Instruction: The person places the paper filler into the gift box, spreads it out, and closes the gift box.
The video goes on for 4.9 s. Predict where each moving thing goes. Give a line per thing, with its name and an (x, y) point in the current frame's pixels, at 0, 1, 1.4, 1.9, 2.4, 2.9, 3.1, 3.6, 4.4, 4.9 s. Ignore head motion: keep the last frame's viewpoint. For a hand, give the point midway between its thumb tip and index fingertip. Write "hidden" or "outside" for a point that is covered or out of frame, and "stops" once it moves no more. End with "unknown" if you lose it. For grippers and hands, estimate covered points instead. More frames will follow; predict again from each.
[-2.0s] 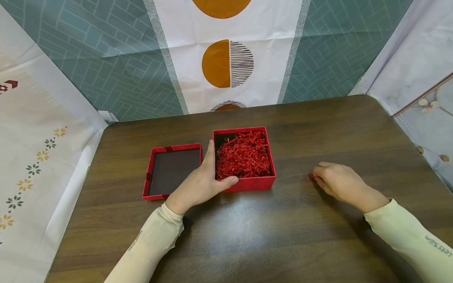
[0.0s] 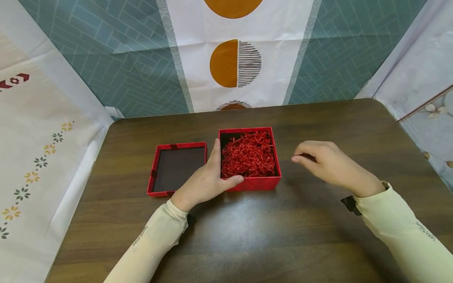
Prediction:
left hand: (228, 157) (228, 157) (228, 157) (228, 157) (228, 157) (228, 158) (230, 160) (206, 146) (151, 166) (149, 165)
right hand: (293, 163) (324, 182) (325, 184) (323, 177) (292, 161) (266, 153) (267, 150) (233, 143) (197, 160) (194, 159)

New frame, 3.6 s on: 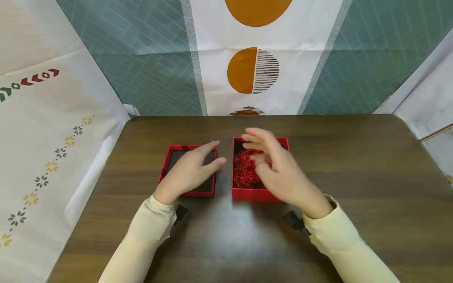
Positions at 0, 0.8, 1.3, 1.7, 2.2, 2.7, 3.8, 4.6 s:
red gift box lid with ribbon bow: (190, 170) (188, 170) (186, 165) (186, 153) (192, 133) (200, 122) (218, 106) (241, 109)
left hand: (219, 150) (163, 165) (161, 164) (157, 152) (162, 133) (165, 127) (179, 127) (194, 134)
right hand: (247, 150) (208, 163) (206, 162) (208, 154) (222, 137) (244, 124) (280, 124) (302, 126)

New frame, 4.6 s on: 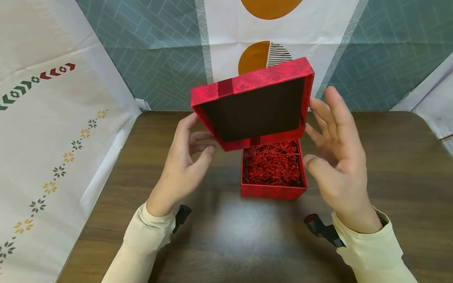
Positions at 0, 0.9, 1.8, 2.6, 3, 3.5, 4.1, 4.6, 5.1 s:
red gift box lid with ribbon bow: (253, 105) (279, 126) (287, 131) (281, 149) (280, 155) (278, 155) stops
left hand: (206, 129) (228, 152) (245, 151) (248, 168) (247, 177) (246, 176) (246, 170) stops
right hand: (317, 124) (324, 143) (316, 162) (303, 175) (305, 183) (299, 181) stops

